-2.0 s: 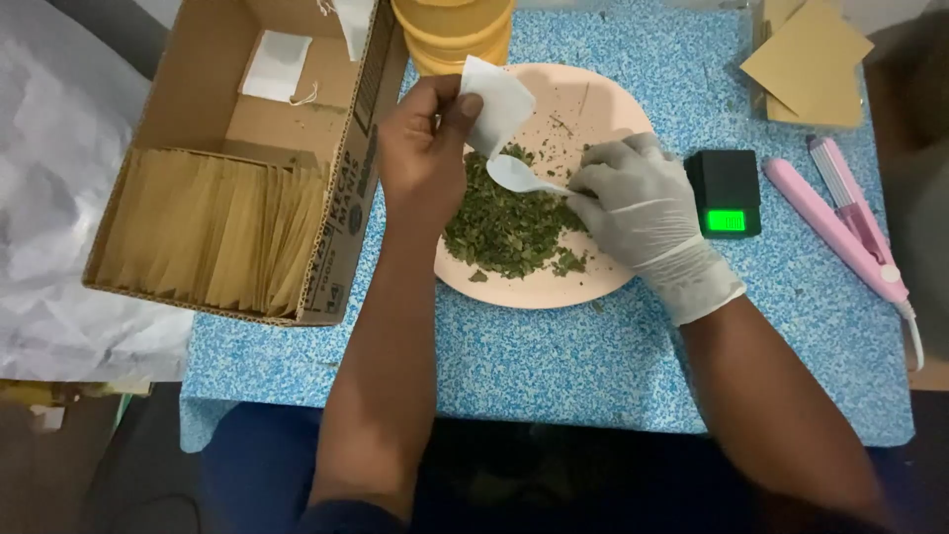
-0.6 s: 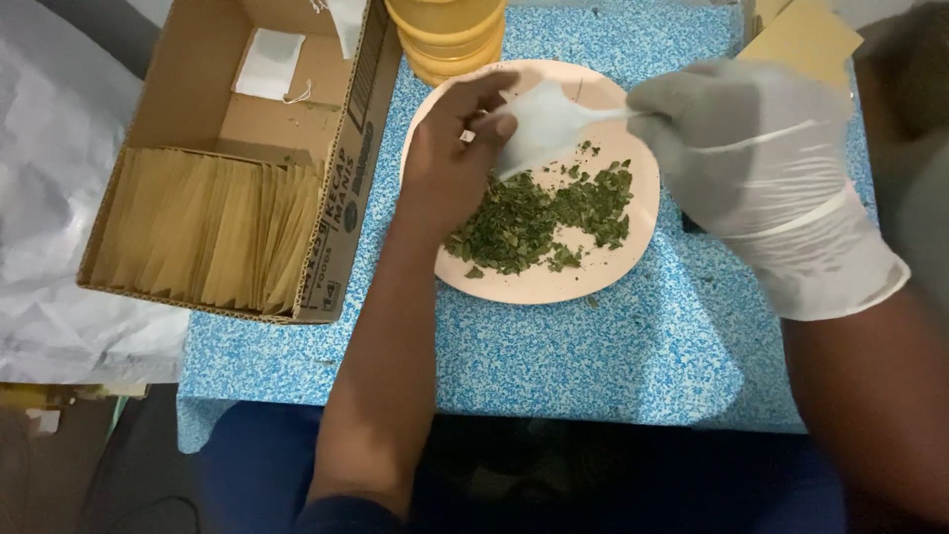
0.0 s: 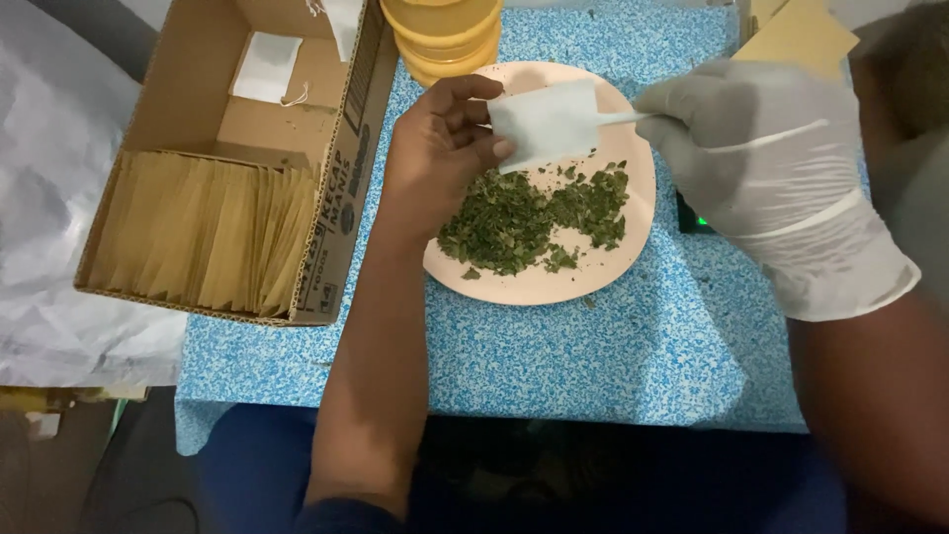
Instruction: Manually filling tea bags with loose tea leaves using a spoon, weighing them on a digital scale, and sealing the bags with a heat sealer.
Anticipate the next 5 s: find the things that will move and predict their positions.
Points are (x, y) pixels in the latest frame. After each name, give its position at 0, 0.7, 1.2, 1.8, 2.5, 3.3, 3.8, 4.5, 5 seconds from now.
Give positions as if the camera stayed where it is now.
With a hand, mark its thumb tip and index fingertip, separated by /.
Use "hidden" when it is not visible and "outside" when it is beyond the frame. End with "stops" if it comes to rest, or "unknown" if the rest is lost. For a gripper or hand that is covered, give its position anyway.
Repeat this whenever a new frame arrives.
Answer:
white tea bag: (543, 125) (546, 126) (549, 127) (535, 120) (481, 66) (540, 102) (567, 126) (542, 125) (543, 126)
white plastic spoon: (611, 119) (612, 124) (612, 132) (614, 123) (587, 160) (588, 196) stops
left hand: (509, 147)/(497, 95) (510, 148)/(509, 113) (512, 147)/(511, 116) (498, 138)/(493, 105) (488, 109)/(469, 65) (529, 125)/(532, 118) (556, 137)/(559, 126) (534, 127)/(533, 105) (534, 126)/(533, 103)
right hand: (644, 117)/(646, 98) (645, 122)/(637, 116) (642, 134)/(636, 133) (643, 136)/(646, 131) (622, 169)/(623, 167) (599, 162)/(603, 132) (662, 140)/(674, 77) (747, 162)/(740, 130) (755, 164)/(742, 125)

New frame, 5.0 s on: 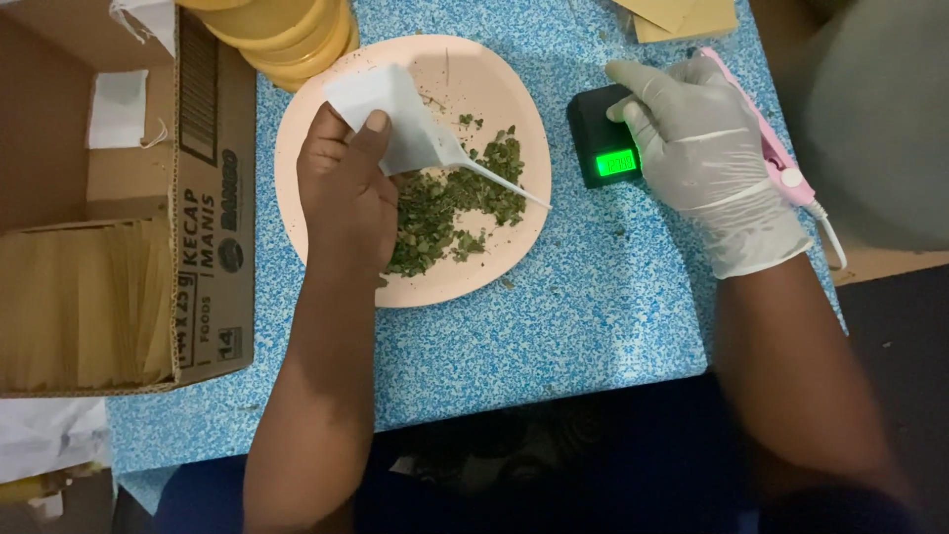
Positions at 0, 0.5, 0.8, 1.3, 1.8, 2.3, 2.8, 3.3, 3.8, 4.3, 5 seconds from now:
white tea bag: (389, 116) (391, 120) (401, 124) (416, 130) (473, 154) (521, 142) (630, 72) (612, 93) (608, 100) stops
left hand: (381, 117)/(377, 92) (382, 118)/(379, 99) (394, 123)/(393, 98) (406, 130)/(407, 102) (467, 154)/(463, 136) (486, 167)/(476, 135) (435, 136)/(427, 108) (438, 138)/(432, 111) stops
right hand: (638, 102)/(617, 62) (636, 105)/(613, 64) (687, 60)/outside (732, 39)/outside (553, 154)/(547, 90) (546, 154)/(535, 94) (653, 85)/(657, 35) (636, 97)/(645, 54) (689, 65)/(685, 35) (704, 57)/(699, 13) (699, 61)/(699, 20)

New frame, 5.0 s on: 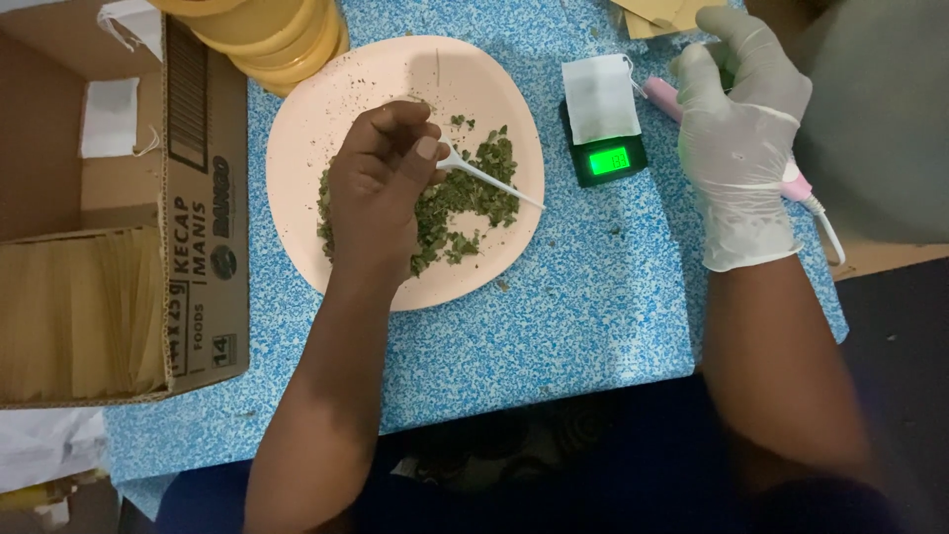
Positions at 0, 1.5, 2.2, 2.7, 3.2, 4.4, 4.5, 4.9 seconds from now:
white tea bag: (601, 98) (595, 109) (450, 145) (433, 134) (440, 138) stops
left hand: (429, 141)/(423, 115) (437, 146)/(429, 117) (444, 152)/(441, 163) (429, 138)/(432, 136) (436, 141)/(438, 140) (434, 141)/(433, 154) (437, 142)/(430, 161) (437, 142)/(440, 130)
right hand: (691, 57)/(690, 16) (614, 55)/(587, 6) (496, 78)/(471, 15) (640, 114)/(610, 77) (650, 120)/(607, 79) (663, 98)/(645, 55) (672, 105)/(643, 67) (660, 121)/(631, 81)

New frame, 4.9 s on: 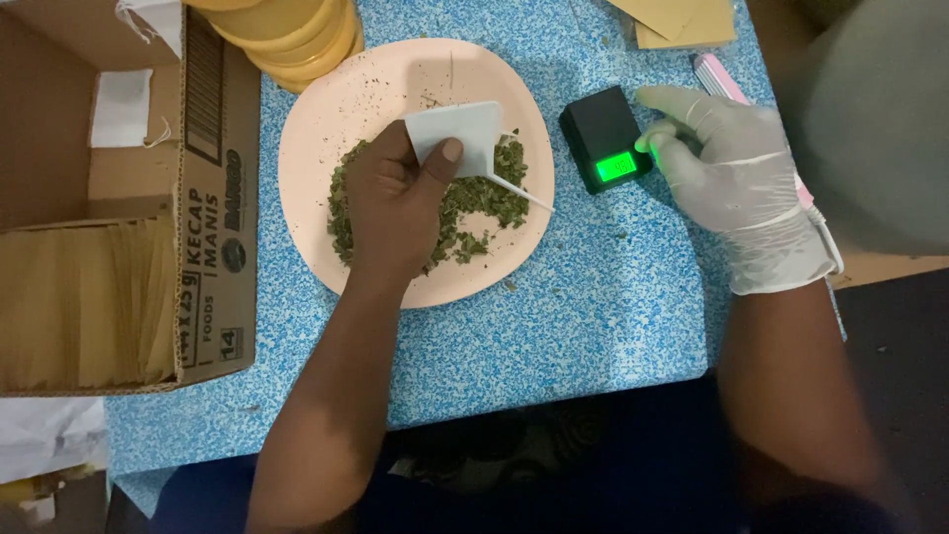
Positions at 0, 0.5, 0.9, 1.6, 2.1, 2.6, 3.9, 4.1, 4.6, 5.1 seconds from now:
white tea bag: (457, 139) (458, 141) (468, 149) (470, 155) (471, 160) (458, 171) (451, 166) stops
left hand: (455, 143)/(456, 131) (455, 144)/(457, 136) (463, 151)/(447, 180) (468, 155)/(448, 187) (470, 160)/(462, 184) (464, 153)/(468, 167) (450, 145)/(453, 146) (450, 144)/(458, 144) (452, 144)/(458, 143) (454, 151)/(459, 145)
right hand: (671, 130)/(643, 89) (669, 134)/(641, 101) (632, 91)/(617, 30) (490, 101)/(455, 42) (490, 104)/(458, 33) (476, 106)/(444, 61) (486, 142)/(482, 84) (484, 143)/(481, 87) (473, 154)/(472, 102) (475, 153)/(466, 117)

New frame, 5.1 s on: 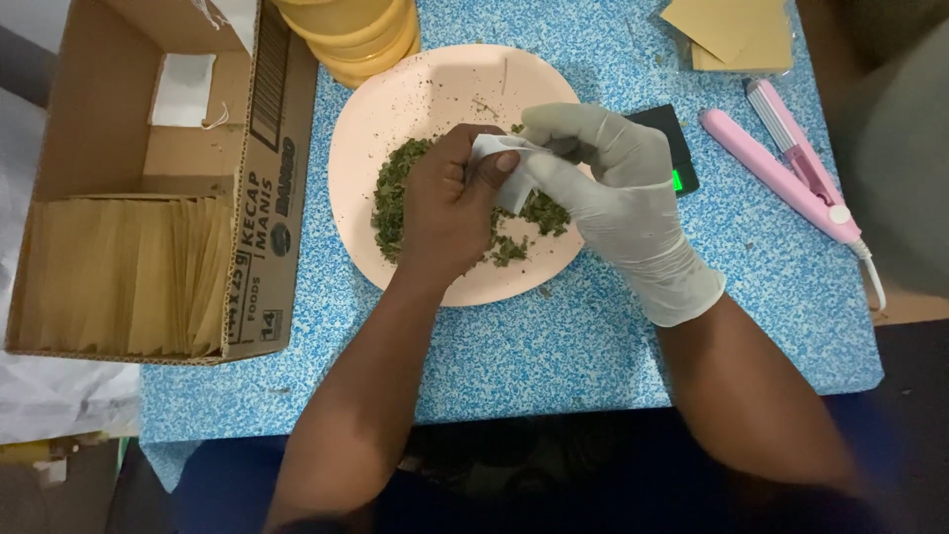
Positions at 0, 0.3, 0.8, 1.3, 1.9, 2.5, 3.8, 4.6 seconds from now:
white tea bag: (506, 166) (509, 169) (513, 168) (435, 127) (484, 146) (476, 147) (500, 137) (652, 118)
left hand: (510, 153)/(512, 147) (512, 152)/(518, 149) (516, 154)/(516, 151) (418, 104)/(427, 123) (470, 127)/(473, 96) (464, 122)/(471, 113) (467, 123)/(475, 90) (489, 136)/(470, 94)
right hand: (531, 156)/(526, 121) (540, 150)/(527, 119) (550, 133)/(538, 118) (529, 164)/(511, 120) (545, 131)/(553, 78) (544, 141)/(545, 96) (544, 150)/(558, 79) (681, 123)/(713, 64)

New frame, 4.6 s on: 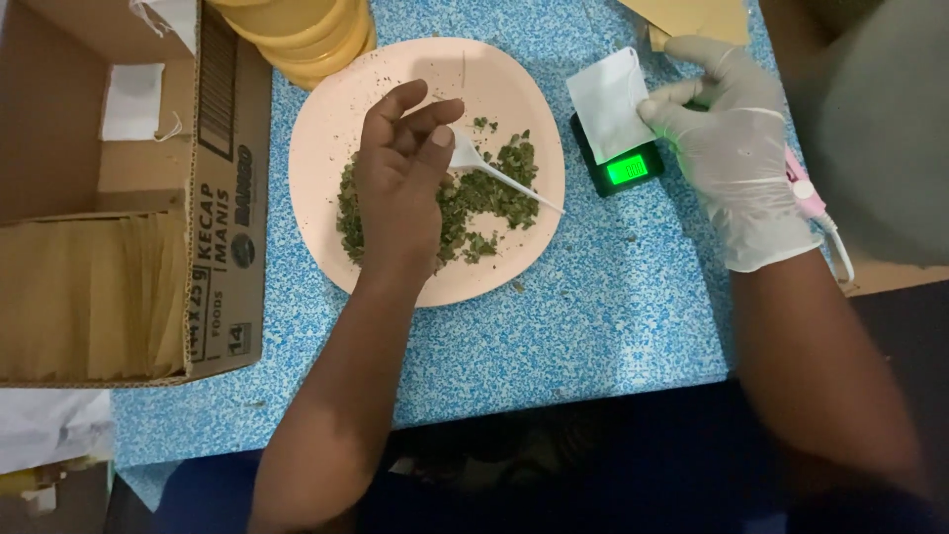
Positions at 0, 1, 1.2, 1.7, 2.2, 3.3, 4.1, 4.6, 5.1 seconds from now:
white tea bag: (611, 104) (609, 111) (609, 111) (609, 111) (609, 111) (609, 111) (607, 115) (616, 124) (502, 108)
right hand: (640, 107)/(667, 45) (709, 81)/(714, 44) (712, 75)/(720, 39) (709, 75)/(719, 41) (709, 74)/(717, 41) (710, 78)/(714, 43) (621, 56)/(583, 19) (629, 55)/(583, 50) (519, 40)/outside

